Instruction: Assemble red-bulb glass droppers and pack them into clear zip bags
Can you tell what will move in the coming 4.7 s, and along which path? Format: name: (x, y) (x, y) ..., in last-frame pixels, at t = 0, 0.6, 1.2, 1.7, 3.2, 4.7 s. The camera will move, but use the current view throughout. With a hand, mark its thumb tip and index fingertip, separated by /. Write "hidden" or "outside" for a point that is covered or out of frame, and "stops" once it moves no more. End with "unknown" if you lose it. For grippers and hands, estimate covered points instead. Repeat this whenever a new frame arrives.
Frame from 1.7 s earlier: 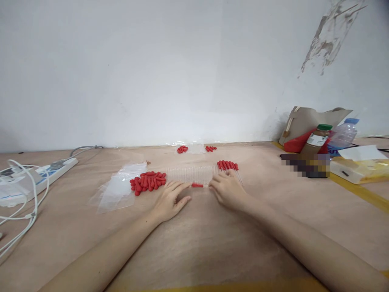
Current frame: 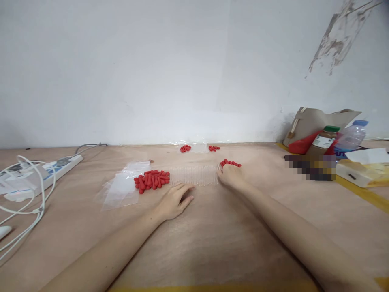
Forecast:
red rubber bulb: hidden (158, 173) (190, 180) (198, 198) (198, 195) (214, 161)
clear glass dropper tube: hidden (209, 187) (208, 192) (207, 192) (207, 194) (216, 171)
left hand: (192, 197)/(197, 190) (165, 171)/(163, 173) (185, 180)/(185, 180) (201, 202)/(199, 197) (198, 195)/(199, 197) (195, 194)/(198, 187)
right hand: (220, 169)/(223, 174) (217, 188)/(219, 189) (215, 191)/(216, 190) (211, 193)/(213, 191) (210, 193)/(210, 197) (218, 169)/(220, 174)

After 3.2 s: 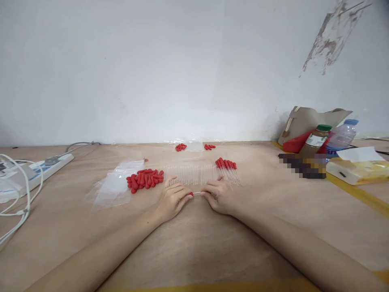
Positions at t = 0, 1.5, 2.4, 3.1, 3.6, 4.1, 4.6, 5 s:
red rubber bulb: (190, 194) (207, 160) (214, 163) stops
clear glass dropper tube: (201, 193) (211, 170) hidden hidden hidden (219, 172) stops
red rubber bulb: hidden hidden hidden hidden (154, 173) (185, 191) (184, 189) (191, 189)
clear glass dropper tube: hidden hidden hidden hidden (206, 168) (207, 183) (205, 188) (202, 187)
left hand: (191, 195)/(192, 196) (188, 193)/(191, 186) (188, 193)/(191, 191) (159, 172)/(157, 174) (159, 175)/(156, 178) (183, 191)/(189, 185) (188, 192)/(188, 192) (190, 192)/(187, 189)
right hand: (203, 192)/(204, 196) (213, 168)/(215, 173) (214, 169)/(217, 173) (213, 170)/(216, 175) (208, 171)/(210, 172) (213, 186)/(209, 184) (212, 188)/(207, 188) (209, 190)/(206, 190)

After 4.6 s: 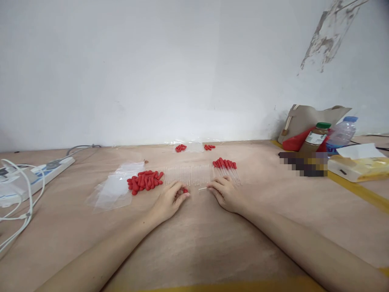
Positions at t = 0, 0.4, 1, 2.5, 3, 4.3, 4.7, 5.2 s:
red rubber bulb: (185, 190) (192, 190) (190, 193) (195, 182) (215, 163) hidden hidden hidden
clear glass dropper tube: hidden hidden hidden hidden hidden (210, 164) (204, 184) (203, 185)
left hand: (188, 192)/(188, 192) (190, 193)/(187, 190) (192, 196)/(197, 195) (188, 194)/(191, 183) (189, 198)/(191, 194) (174, 182)/(173, 183) (162, 171)/(160, 169) (164, 165)/(163, 164)
right hand: (212, 188)/(208, 188) (210, 190)/(206, 191) (207, 193)/(204, 195) (210, 188)/(210, 190) (217, 166)/(221, 172) (215, 168)/(216, 168) (214, 185)/(209, 186) (213, 186)/(209, 187)

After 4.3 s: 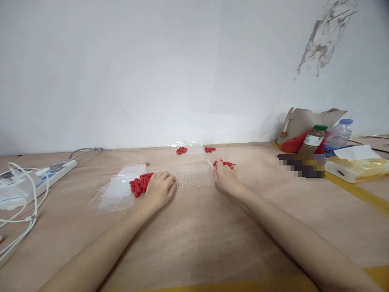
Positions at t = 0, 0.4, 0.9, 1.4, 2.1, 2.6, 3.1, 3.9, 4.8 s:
red rubber bulb: hidden hidden hidden (187, 192) (189, 193) (191, 199) (191, 202) (213, 167) (213, 166)
clear glass dropper tube: (211, 165) (206, 185) (205, 187) (204, 187) (200, 193) (201, 198) (202, 201) (219, 174) hidden
left hand: (176, 183)/(176, 185) (164, 173)/(162, 171) (167, 167)/(165, 167) (191, 196)/(190, 195) (192, 195)/(194, 194) (194, 200)/(195, 203) (196, 204)/(196, 204) (191, 201)/(190, 202) (191, 202)/(192, 202)
right hand: (216, 169)/(217, 170) (215, 187)/(210, 187) (214, 187)/(210, 188) (214, 188)/(209, 189) (208, 193)/(206, 195) (209, 196)/(204, 198) (207, 199)/(209, 205) (217, 173)/(223, 183) (211, 172)/(213, 175)

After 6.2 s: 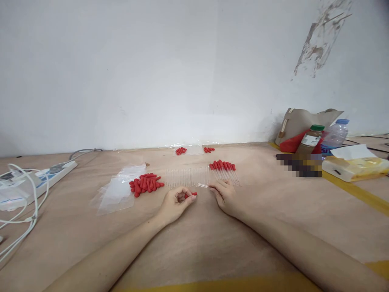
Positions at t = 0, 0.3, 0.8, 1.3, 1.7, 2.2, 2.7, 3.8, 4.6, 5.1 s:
red rubber bulb: (190, 195) (190, 193) (190, 195) (192, 201) (191, 203) (192, 199) (215, 163) hidden hidden hidden
clear glass dropper tube: (205, 186) (203, 192) (202, 194) (202, 200) (202, 201) (200, 199) (219, 173) hidden hidden hidden
clear glass dropper tube: hidden hidden hidden hidden hidden hidden hidden hidden (213, 172) (209, 189)
left hand: (194, 196)/(192, 198) (191, 195)/(194, 190) (193, 198)/(196, 196) (195, 203)/(197, 203) (196, 204)/(196, 205) (194, 201)/(196, 201) (191, 202)/(192, 201) (191, 201)/(191, 201) (173, 185)/(173, 186) (166, 182)/(166, 184)
right hand: (212, 187)/(207, 187) (212, 193)/(206, 192) (210, 196)/(207, 197) (210, 198)/(208, 203) (208, 200)/(209, 205) (204, 201)/(205, 204) (221, 173)/(222, 179) (211, 173)/(213, 175) (216, 176)/(216, 179) (216, 190)/(212, 190)

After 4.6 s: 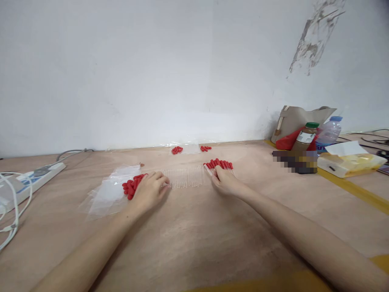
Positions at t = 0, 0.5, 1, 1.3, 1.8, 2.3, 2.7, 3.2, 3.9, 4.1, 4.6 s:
red rubber bulb: hidden hidden (183, 190) (184, 193) (184, 194) (185, 200) (184, 203) (185, 201) (209, 165) (209, 165) hidden
clear glass dropper tube: (210, 172) (206, 189) (208, 186) (202, 190) (197, 193) (197, 198) (195, 201) (195, 199) (213, 173) (213, 174) hidden
left hand: (169, 186)/(169, 187) (161, 183)/(161, 185) (183, 194)/(182, 193) (185, 196)/(186, 188) (187, 197)/(191, 195) (188, 202)/(191, 204) (189, 205)/(191, 206) (188, 205)/(191, 201) (184, 202)/(188, 199) stops
right hand: (214, 175)/(214, 178) (214, 190)/(210, 190) (215, 187)/(213, 190) (207, 191)/(205, 193) (205, 194)/(203, 197) (204, 196)/(200, 199) (201, 200)/(199, 204) (198, 200)/(198, 204) (213, 169)/(217, 176) (211, 170)/(217, 175) (207, 171)/(210, 176)

